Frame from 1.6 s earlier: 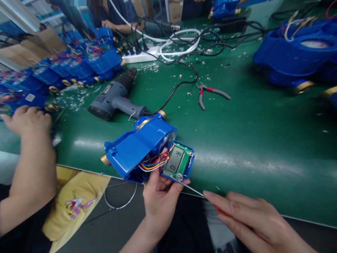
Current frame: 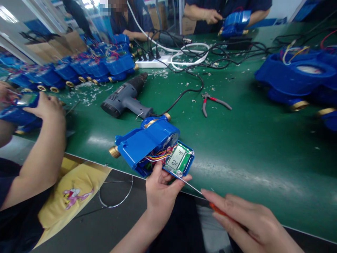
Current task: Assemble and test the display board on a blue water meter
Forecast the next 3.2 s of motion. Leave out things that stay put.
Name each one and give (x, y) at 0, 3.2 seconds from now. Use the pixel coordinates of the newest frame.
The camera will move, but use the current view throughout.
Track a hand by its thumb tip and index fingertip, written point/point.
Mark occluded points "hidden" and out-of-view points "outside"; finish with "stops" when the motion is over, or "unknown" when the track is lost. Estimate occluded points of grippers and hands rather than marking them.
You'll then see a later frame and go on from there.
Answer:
left hand: (190, 174)/(173, 158) (187, 173)/(168, 163)
right hand: (218, 213)/(198, 194) (221, 206)/(199, 190)

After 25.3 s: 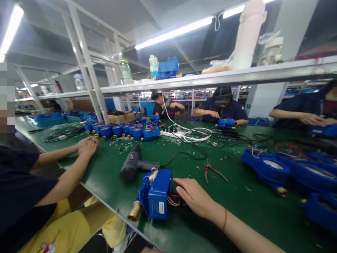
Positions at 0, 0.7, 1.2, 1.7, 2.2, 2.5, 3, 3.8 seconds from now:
LCD display board in blue tray: hidden (188, 204) (185, 213) (187, 215) (184, 220) (182, 222) (181, 233) (188, 229)
right hand: (178, 187)/(174, 181) (183, 189)/(186, 196) (184, 196)/(185, 203) (187, 195)/(187, 206) (186, 201)/(186, 212) (186, 205)/(187, 216) (177, 180)/(171, 175) (198, 193)/(195, 185)

